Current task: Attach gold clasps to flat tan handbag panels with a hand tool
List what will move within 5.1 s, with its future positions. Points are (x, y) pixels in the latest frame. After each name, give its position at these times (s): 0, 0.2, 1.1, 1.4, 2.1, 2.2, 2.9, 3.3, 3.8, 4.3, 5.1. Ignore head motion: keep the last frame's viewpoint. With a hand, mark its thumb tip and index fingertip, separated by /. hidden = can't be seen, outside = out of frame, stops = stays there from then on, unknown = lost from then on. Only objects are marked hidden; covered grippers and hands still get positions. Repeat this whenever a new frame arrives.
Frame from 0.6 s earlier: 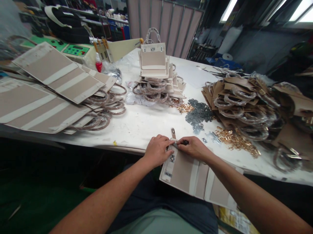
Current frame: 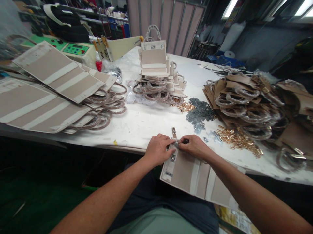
tan handbag panel: (198, 177) (197, 177) (201, 171) (202, 176) (201, 173) (202, 173) (202, 174) (203, 174) (205, 173) (202, 170) (199, 168)
dark-handled hand tool: (185, 141) (186, 141) (210, 130) (187, 147) (183, 148) (184, 147) (186, 145) (185, 147) (194, 141) (201, 139) (200, 128)
small silver backing plate: hidden hidden (200, 129) (179, 144) (177, 143) (177, 143) (178, 142) (177, 144) (181, 141) (179, 142) (178, 142)
left hand: (174, 149)/(176, 142) (174, 148)/(176, 142) (176, 145)/(177, 144) (176, 145)/(177, 144) (175, 144)/(177, 143) (175, 144)/(177, 143) (176, 143)/(176, 142) (173, 143)/(173, 138) stops
right hand: (180, 145)/(180, 148) (181, 146)/(180, 148) (199, 131)/(199, 131) (184, 147)/(182, 145) (181, 147)/(177, 146) (181, 147)/(177, 145) (181, 146)/(180, 143) (181, 147)/(180, 146) (187, 140)/(185, 140) (200, 128)/(202, 139) (191, 120)/(194, 131)

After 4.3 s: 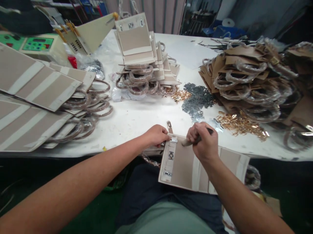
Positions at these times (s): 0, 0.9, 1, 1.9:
dark-handled hand tool: (197, 138) (193, 127) (177, 136) (170, 133)
right hand: (193, 124)/(198, 136) (181, 118)/(187, 131) (175, 123)/(181, 136) (160, 131)/(167, 141)

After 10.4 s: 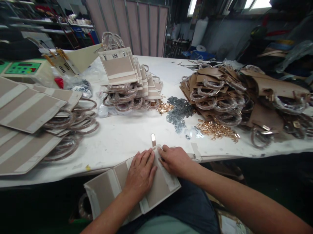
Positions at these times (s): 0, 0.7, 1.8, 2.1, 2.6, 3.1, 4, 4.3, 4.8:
dark-handled hand tool: (179, 148) (191, 139) (175, 165) (173, 169) (174, 166) (174, 168) (173, 173) (181, 171) (174, 169)
square metal backing plate: hidden hidden (168, 162) (166, 167) (166, 168) (166, 168) (166, 168) (170, 166) (163, 170)
left hand: (154, 166)/(156, 153) (154, 169)/(154, 153) (160, 168)/(155, 152) (162, 169)/(155, 152) (162, 168)/(156, 152) (162, 168)/(157, 152) (163, 168)/(158, 152) (161, 169)/(158, 152) (158, 169)/(157, 153)
right hand: (161, 160)/(159, 152) (187, 139)/(187, 137) (172, 165)/(168, 164) (168, 170)/(167, 170) (169, 169)/(168, 167) (168, 170)/(168, 168) (168, 169)/(169, 173) (174, 170)/(169, 165) (165, 171)/(164, 170)

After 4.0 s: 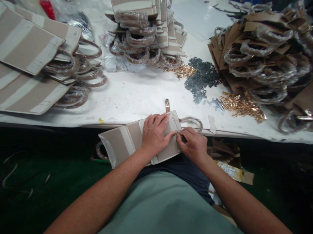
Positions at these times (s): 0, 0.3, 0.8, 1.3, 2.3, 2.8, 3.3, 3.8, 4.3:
dark-handled hand tool: (183, 138) (195, 137) (189, 134) (185, 132) (199, 121) (208, 100) (206, 101) (177, 112) (176, 114)
square metal backing plate: (177, 133) (184, 131) (176, 133) (175, 133) (174, 133) (174, 131) (173, 132) stops
small silver backing plate: hidden hidden hidden hidden hidden (201, 103) (192, 106) (168, 116) (168, 116)
left hand: (173, 132)/(170, 116) (172, 133)/(171, 116) (169, 132)/(170, 117) (169, 133)/(170, 117) (168, 132)/(170, 115) (164, 131)/(168, 115) (165, 131)/(168, 117) (164, 127)/(167, 116) (166, 121)/(170, 118)
right hand: (179, 134)/(178, 137) (187, 135)/(182, 130) (178, 134)/(175, 133) (177, 133)/(174, 131) (190, 121)/(187, 122) (204, 102)/(203, 100) (195, 104)/(195, 107) (172, 115)/(173, 119) (172, 116)/(174, 119)

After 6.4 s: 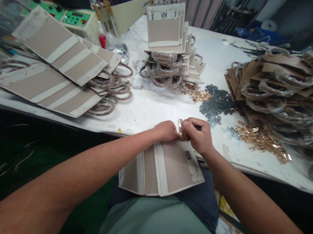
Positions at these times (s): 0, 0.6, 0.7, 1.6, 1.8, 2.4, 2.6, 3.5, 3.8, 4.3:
tan handbag panel: (160, 166) (161, 164) (161, 163) (160, 165) (160, 163) (159, 161) (158, 161) (157, 156) (157, 156) (156, 159)
dark-handled hand tool: (191, 131) (207, 132) (193, 133) (200, 134) (200, 134) (201, 134) (202, 136) (207, 149) (207, 150) (192, 156)
left hand: (183, 137)/(173, 138) (180, 135)/(174, 139) (180, 135)/(174, 139) (181, 136)/(177, 132) (189, 184)/(190, 156) (185, 189)/(192, 162) (182, 186)/(191, 161) (179, 184)/(191, 158) stops
right hand: (182, 122)/(188, 136) (194, 123)/(198, 139) (192, 122)/(197, 138) (191, 124)/(194, 137) (193, 124)/(195, 137) (192, 123)/(194, 136) (196, 124)/(199, 137) (223, 134)/(221, 144) (203, 138)/(206, 150) (182, 147)/(190, 160)

